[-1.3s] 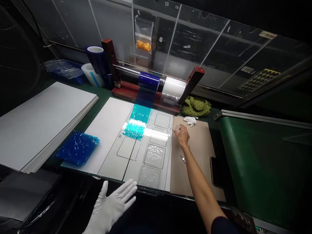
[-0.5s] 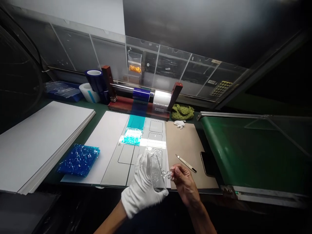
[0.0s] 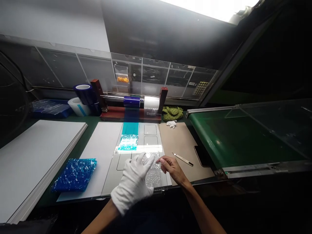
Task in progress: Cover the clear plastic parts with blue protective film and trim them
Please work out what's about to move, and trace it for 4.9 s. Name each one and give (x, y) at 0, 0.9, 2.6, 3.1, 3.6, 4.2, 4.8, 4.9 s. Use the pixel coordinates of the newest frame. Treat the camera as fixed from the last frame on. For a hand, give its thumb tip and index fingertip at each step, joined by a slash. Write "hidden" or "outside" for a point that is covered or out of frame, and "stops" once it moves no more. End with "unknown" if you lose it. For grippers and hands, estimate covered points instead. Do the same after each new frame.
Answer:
craft knife: (183, 159) (183, 159) (183, 159) (178, 154) (171, 181) (170, 187) (175, 187) (180, 178)
clear plastic plate: (145, 168) (153, 166) (148, 171) (144, 169) (165, 183) (166, 187) (169, 178) (168, 174)
clear plastic sprue: (157, 163) (165, 159) hidden hidden hidden hidden hidden hidden
left hand: (151, 183)/(154, 154) (161, 175)/(163, 152) (144, 167)/(148, 156) (154, 177)/(144, 153) (164, 206)/(166, 157) (170, 218)/(171, 160) (171, 203)/(171, 154) (166, 190)/(170, 151)
right hand: (161, 158)/(156, 163) (164, 156)/(162, 162) (188, 167)/(187, 167) (180, 153)/(176, 157) (172, 232)/(176, 188) (163, 228)/(175, 198) (169, 210)/(174, 188) (175, 188)/(175, 179)

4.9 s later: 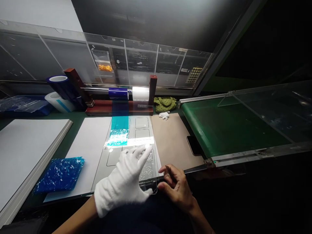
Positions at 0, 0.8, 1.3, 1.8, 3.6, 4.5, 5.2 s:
craft knife: (165, 173) (179, 145) (179, 150) (179, 150) (179, 150) (179, 150) (175, 147)
clear plastic plate: (147, 173) (124, 176) (140, 164) (143, 143) (143, 136) stops
clear plastic plate: (118, 137) (118, 137) (118, 137) (118, 137) (116, 141) (108, 198) (112, 191)
blue protective film strip: (120, 123) (120, 123) (120, 123) (120, 123) (118, 124) (112, 148) (115, 145)
left hand: (149, 186)/(152, 146) (133, 166)/(128, 157) (142, 159)/(127, 144) (134, 155)/(111, 146) (107, 137)/(106, 139) (99, 193)/(87, 207) (98, 199)/(93, 201)
right hand: (157, 186)/(159, 175) (180, 149)/(177, 140) (141, 175)/(147, 147) (146, 149)/(147, 132) (136, 147)/(137, 144) (114, 195)/(119, 202) (175, 146)/(174, 145)

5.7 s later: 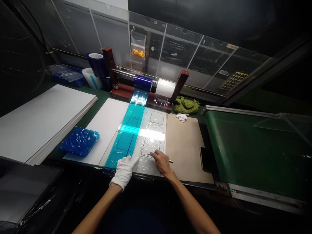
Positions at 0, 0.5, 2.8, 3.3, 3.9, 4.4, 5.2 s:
craft knife: (158, 157) (153, 155) (166, 149) (154, 136) (176, 157) (163, 162) (168, 163)
clear plastic plate: (151, 146) (151, 146) (151, 146) (151, 146) (151, 146) (150, 147) (127, 112)
clear plastic plate: (147, 165) (147, 165) hidden (127, 141) stops
left hand: (130, 163)/(136, 158) (135, 169)/(135, 159) unknown
right hand: (156, 155)/(150, 154) (147, 155)/(146, 156) (161, 144)/(158, 143) (150, 134)/(147, 136) (173, 152)/(170, 151) (162, 160)/(161, 161) (167, 162)/(167, 164)

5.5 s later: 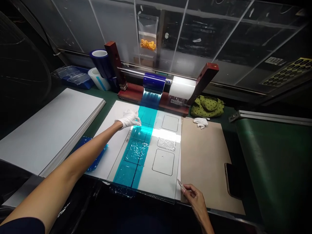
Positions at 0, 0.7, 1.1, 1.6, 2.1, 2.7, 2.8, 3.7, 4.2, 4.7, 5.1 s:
craft knife: (183, 187) (155, 172) (134, 164) (134, 165) (161, 176) (154, 178) (155, 177) (139, 139) (142, 139) (160, 160) (151, 163)
clear plastic plate: (123, 190) (123, 190) (123, 190) (124, 191) (120, 193) (86, 151) (87, 151) stops
right hand: (182, 188)/(181, 188) (158, 176)/(150, 167) (133, 165)/(126, 162) (134, 164)/(128, 163) (164, 178)/(155, 172) (160, 184)/(150, 174) (160, 183)/(151, 173) (141, 139)/(133, 137) (141, 140)/(136, 139) (164, 162)/(159, 159) (153, 165)/(149, 164)

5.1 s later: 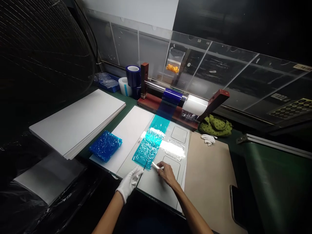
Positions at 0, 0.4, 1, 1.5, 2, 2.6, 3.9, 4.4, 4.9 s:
craft knife: (158, 167) (163, 168) (166, 175) (166, 176) (189, 172) (185, 164) (197, 176) stops
clear plastic plate: (175, 149) (175, 149) (175, 149) (175, 149) (175, 149) (173, 149) hidden hidden (162, 185)
clear plastic plate: (145, 155) (140, 156) (104, 144) stops
left hand: (138, 169)/(140, 166) (136, 160)/(136, 161) (98, 153)/(97, 152) (101, 152)/(101, 151) (141, 159)/(137, 146) (176, 158)/(179, 146) unknown
right hand: (160, 169)/(157, 168) (165, 170)/(162, 169) (165, 176)/(164, 173) (165, 177)/(165, 175) (191, 175)/(188, 172) (187, 166)/(184, 164) outside outside unknown

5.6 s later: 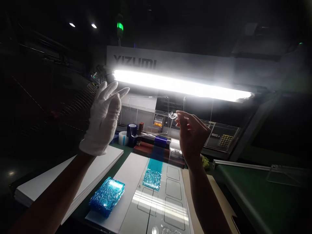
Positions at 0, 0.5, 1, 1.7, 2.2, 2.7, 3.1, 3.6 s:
pair of clear plates joined by a sprue: (173, 116) (149, 122) (147, 122) (194, 120) (203, 108) (192, 114) (166, 142) (148, 161)
left hand: (119, 100)/(126, 85) (54, 113)/(78, 98) (34, 113)/(60, 95) unknown
right hand: (181, 116)/(176, 114) (154, 128)/(150, 127) (153, 132)/(148, 127) (203, 126)/(198, 124) (215, 115)/(209, 116) (201, 121)/(197, 122) (174, 150)/(170, 145) (175, 183)/(169, 141)

